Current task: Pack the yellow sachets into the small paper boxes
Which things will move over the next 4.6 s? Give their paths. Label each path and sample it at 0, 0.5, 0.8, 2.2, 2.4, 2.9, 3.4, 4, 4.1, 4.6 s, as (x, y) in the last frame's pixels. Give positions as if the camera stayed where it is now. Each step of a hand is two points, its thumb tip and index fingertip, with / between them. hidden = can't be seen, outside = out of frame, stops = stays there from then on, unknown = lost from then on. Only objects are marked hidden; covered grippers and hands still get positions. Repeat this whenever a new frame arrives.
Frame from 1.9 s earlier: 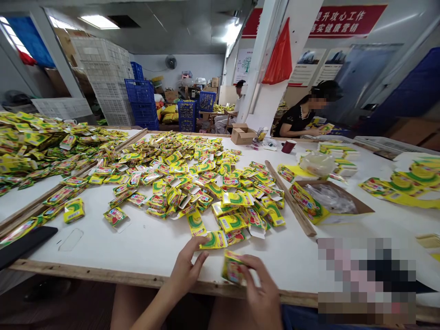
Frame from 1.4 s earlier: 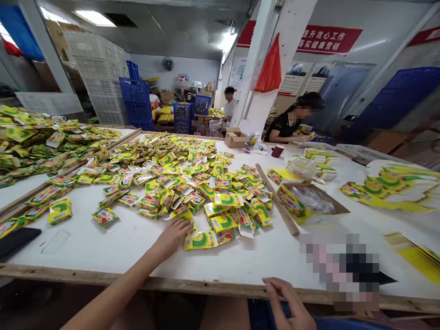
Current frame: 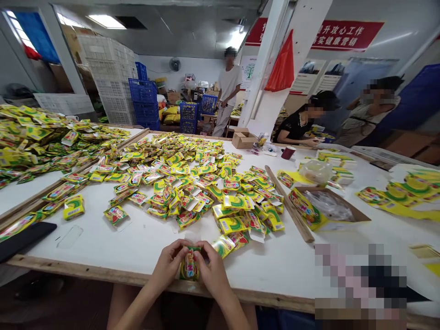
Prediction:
small yellow-green paper box: (222, 247) (222, 247) (222, 247) (212, 247) (207, 260) (197, 264) (196, 265) (196, 265) (195, 267) (262, 290)
left hand: (189, 250)/(192, 250) (189, 252)/(193, 250) (190, 247)/(193, 247) (216, 251)/(215, 248) (205, 253)/(201, 241) (196, 256)/(197, 249) (191, 255)/(196, 249) (195, 252)/(198, 251) (194, 255)/(197, 253) (196, 259)/(198, 251)
right hand: (197, 252)/(193, 249) (198, 253)/(195, 252) (198, 247)/(196, 249) (274, 288)/(272, 285) (226, 261)/(226, 252) (204, 252)/(201, 251) (202, 253)/(198, 247) (203, 253)/(199, 252) (203, 256)/(198, 253) (273, 284)/(266, 277)

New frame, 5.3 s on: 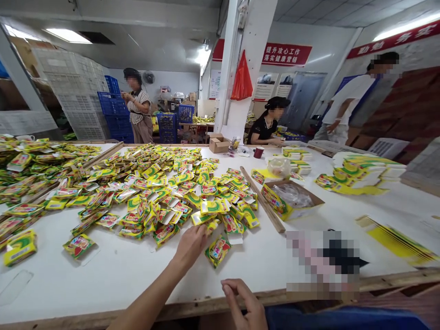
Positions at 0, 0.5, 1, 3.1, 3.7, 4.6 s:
small yellow-green paper box: (211, 226) (180, 280) (180, 279) hidden hidden hidden
small yellow-green paper box: hidden hidden hidden (159, 216) (187, 274) (187, 280)
left hand: (205, 235)/(208, 229) (172, 277)/(176, 261) (175, 264)/(175, 255) (158, 219)/(160, 217) (178, 272)/(177, 256) (179, 270)/(182, 259)
right hand: (227, 287)/(222, 286) (188, 271)/(187, 259) (190, 260)/(188, 257) (222, 283)/(218, 277) (185, 275)/(183, 263) (196, 262)/(195, 255)

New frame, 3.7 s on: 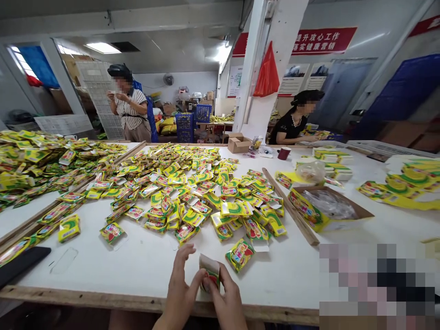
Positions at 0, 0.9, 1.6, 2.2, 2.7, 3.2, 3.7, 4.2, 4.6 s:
small yellow-green paper box: (210, 273) (209, 279) (207, 281) (268, 300) hidden hidden hidden hidden hidden
small yellow-green paper box: hidden hidden hidden hidden (182, 210) (204, 264) (208, 278) stops
left hand: (201, 270)/(199, 254) (201, 268)/(204, 258) (204, 263)/(205, 263) (200, 255)/(204, 245) (188, 220)/(188, 207) (195, 253)/(195, 240) (201, 267)/(202, 255) (203, 266)/(205, 262) (205, 267)/(207, 265)
right hand: (207, 274)/(205, 262) (218, 263)/(216, 255) (213, 261)/(211, 261) (278, 295)/(273, 287) (281, 302)/(275, 294) (231, 277)/(230, 265) (216, 265)/(214, 258) (216, 260)/(213, 259) (215, 268)/(211, 263)

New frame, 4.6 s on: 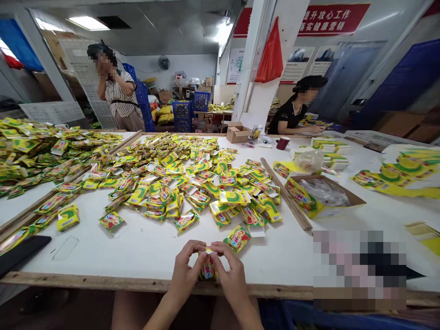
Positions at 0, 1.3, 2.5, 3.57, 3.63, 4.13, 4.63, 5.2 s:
small yellow-green paper box: (186, 221) (188, 222) (203, 262) (204, 265) (204, 265) (205, 262) (205, 262) hidden
left hand: (204, 253)/(206, 250) (183, 236)/(184, 235) (198, 249)/(202, 247) (201, 249)/(203, 248) (201, 249)/(203, 249) (202, 242)/(204, 245) (201, 244)/(204, 246) (171, 238)/(178, 223)
right hand: (214, 253)/(210, 249) (300, 292)/(298, 288) (209, 246)/(204, 246) (208, 249)/(207, 248) (209, 249)/(207, 248) (209, 243)/(206, 246) (209, 243)/(207, 249) unknown

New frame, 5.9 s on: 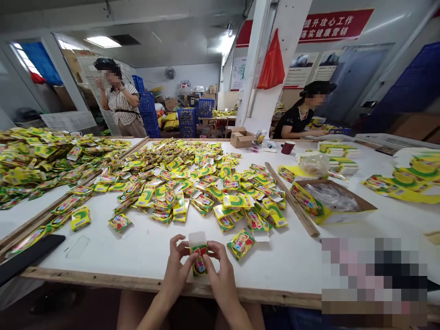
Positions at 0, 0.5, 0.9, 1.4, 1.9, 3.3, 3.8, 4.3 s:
small yellow-green paper box: (199, 257) (206, 260) (205, 253) (203, 248) (202, 246) hidden hidden hidden
small yellow-green paper box: (241, 244) (241, 244) (241, 244) (241, 244) (241, 244) (242, 243) (219, 253) (208, 264)
left hand: (196, 252)/(187, 239) (199, 250)/(200, 246) (201, 251)/(204, 251) (203, 247)/(205, 250) (202, 244)/(205, 246) (242, 256)/(235, 229) (218, 270)/(211, 243) (206, 252)/(208, 250)
right hand: (209, 255)/(208, 246) (212, 246)/(209, 247) (211, 251)/(210, 246) (210, 246)/(208, 249) (209, 244)/(207, 249) (290, 295)/(289, 292) (229, 252)/(235, 244) (215, 249)/(210, 251)

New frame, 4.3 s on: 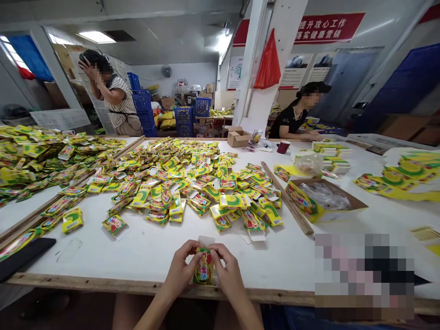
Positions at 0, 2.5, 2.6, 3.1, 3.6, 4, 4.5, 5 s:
small yellow-green paper box: hidden (160, 211) (176, 221) (199, 251) (200, 264) (200, 267) (201, 265) (283, 287)
left hand: (202, 252)/(204, 250) (162, 218)/(154, 208) (175, 233)/(172, 223) (194, 255)/(190, 236) (198, 251)/(198, 247) (197, 251)/(199, 253) (198, 250)/(199, 253) (188, 221)/(186, 213)
right hand: (211, 249)/(206, 251) (233, 271)/(231, 269) (220, 263)/(218, 256) (205, 257)/(211, 241) (206, 243)/(205, 239) (203, 252)/(201, 250) (206, 250)/(203, 253) (271, 281)/(269, 271)

